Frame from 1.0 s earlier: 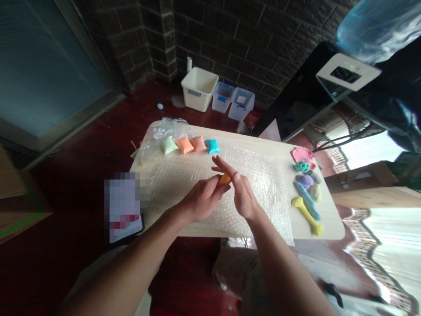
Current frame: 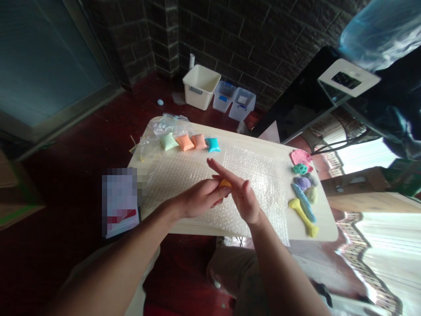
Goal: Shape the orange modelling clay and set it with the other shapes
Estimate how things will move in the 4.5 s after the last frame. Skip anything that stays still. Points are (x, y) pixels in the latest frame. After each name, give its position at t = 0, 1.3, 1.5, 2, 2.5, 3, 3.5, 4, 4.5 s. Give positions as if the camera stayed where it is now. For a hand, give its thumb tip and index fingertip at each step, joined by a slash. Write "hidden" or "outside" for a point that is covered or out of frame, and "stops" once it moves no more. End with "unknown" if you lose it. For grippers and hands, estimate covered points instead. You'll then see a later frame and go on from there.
orange modelling clay piece: (225, 184) (221, 191) (220, 190) (223, 188) (223, 186) (215, 210) (218, 186) (224, 200) (227, 200)
left hand: (233, 188)/(223, 198) (228, 196)/(224, 202) (228, 192)/(217, 204) (244, 203)/(229, 210) (242, 195)/(228, 202) (238, 197)/(228, 203) (227, 193)/(222, 199) (225, 200)/(220, 209) (229, 200)/(227, 205)

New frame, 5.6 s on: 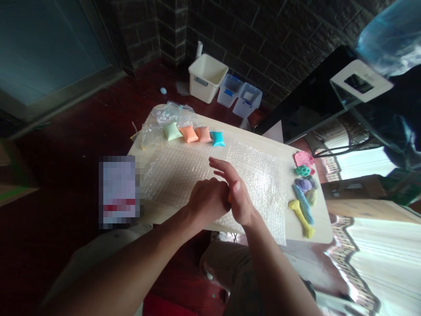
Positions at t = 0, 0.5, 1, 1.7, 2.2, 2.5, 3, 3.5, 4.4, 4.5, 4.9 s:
orange modelling clay piece: hidden hidden hidden (223, 185) (224, 186) (223, 188) (222, 190) (226, 176) (235, 162) (236, 161) (232, 166)
left hand: (234, 192)/(227, 197) (220, 184)/(219, 189) (222, 184)/(218, 191) (224, 186)/(219, 192) (225, 188)/(219, 194) (224, 190)/(217, 195) (225, 193)/(221, 196) (235, 181)/(230, 184) (236, 169)/(228, 170) (236, 170)/(231, 170) (233, 175)/(232, 175)
right hand: (233, 181)/(209, 161) (221, 174)/(217, 169) (222, 174)/(223, 188) (225, 173)/(224, 182) (224, 174)/(224, 183) (227, 170)/(231, 188) (225, 176)/(224, 186) (230, 181)/(228, 174) (232, 176)/(231, 168) (235, 174)/(233, 167) (235, 173)/(233, 175)

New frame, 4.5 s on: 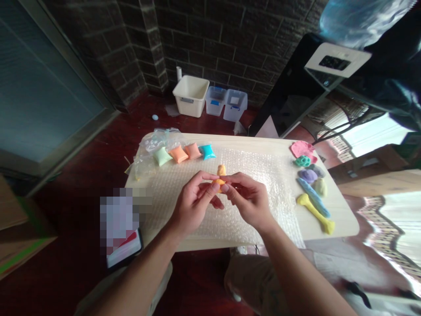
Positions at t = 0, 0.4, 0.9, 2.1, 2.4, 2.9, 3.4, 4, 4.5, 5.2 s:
orange modelling clay piece: (221, 174) (219, 179) (222, 191) (218, 183) (222, 189) stops
left hand: (222, 184)/(219, 183) (222, 188)/(222, 187) (221, 188)/(222, 191) (222, 188)/(223, 177) (221, 186)/(223, 183) stops
right hand: (223, 187)/(220, 181) (221, 187)/(222, 188) (220, 186)/(225, 192) (221, 181)/(222, 186) (222, 179)/(223, 185) (222, 180)/(223, 185) (224, 180)/(222, 185) (224, 180)/(224, 184) (224, 180)/(225, 188) (221, 180)/(222, 186)

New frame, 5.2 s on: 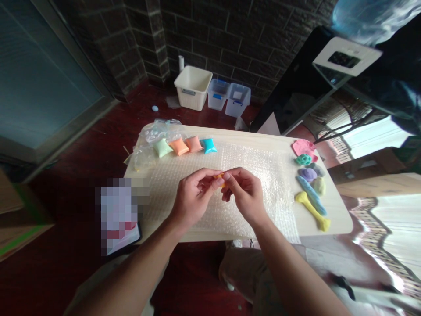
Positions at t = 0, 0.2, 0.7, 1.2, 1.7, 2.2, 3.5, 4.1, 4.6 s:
orange modelling clay piece: (222, 181) (222, 179) (222, 179) (221, 177) (222, 179) (227, 175) (221, 179) (215, 194) (224, 162)
left hand: (225, 179)/(223, 178) (225, 178)/(223, 171) (224, 179)/(223, 175) (226, 181)/(223, 176) (223, 175)/(222, 178) (221, 178)/(224, 176) (225, 181)/(225, 182) (217, 171)/(217, 167) (222, 175)/(220, 177)
right hand: (223, 174)/(223, 180) (226, 173)/(226, 177) (224, 174)/(224, 178) (227, 171)/(224, 179) (225, 171)/(223, 176) (233, 168)/(230, 177) (227, 176)/(223, 174) (224, 177)/(223, 170) (227, 172)/(221, 174)

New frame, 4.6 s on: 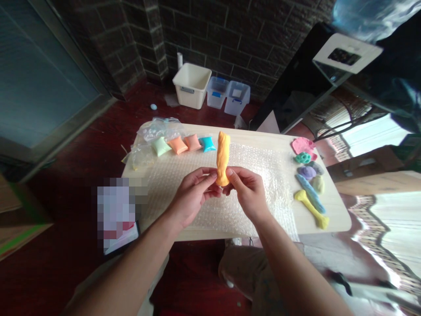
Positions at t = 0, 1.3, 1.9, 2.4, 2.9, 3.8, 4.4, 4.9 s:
left hand: (221, 173)/(219, 176) (224, 180)/(222, 170) (224, 180)/(225, 172) (222, 182)/(225, 176) (221, 180)/(222, 173) stops
right hand: (226, 171)/(220, 173) (223, 183)/(224, 168) (223, 185)/(225, 173) (225, 185)/(226, 177) (224, 183)/(220, 172) (224, 181)/(220, 173) (224, 182)/(225, 172) (222, 184)/(219, 175)

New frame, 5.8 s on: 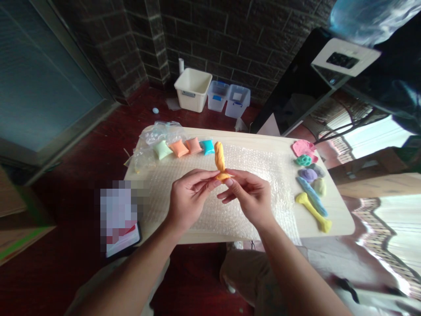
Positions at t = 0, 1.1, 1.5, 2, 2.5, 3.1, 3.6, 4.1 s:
orange modelling clay piece: (220, 162) (217, 159) (218, 163) (220, 162) (220, 172) (218, 183) (214, 193) (214, 193)
left hand: (222, 181)/(222, 173) (218, 181)/(219, 173) (220, 183)/(220, 174) (216, 181)/(221, 174) (220, 183)/(220, 169) (225, 186)/(224, 177) (225, 183)/(221, 182) (217, 175)/(217, 175)

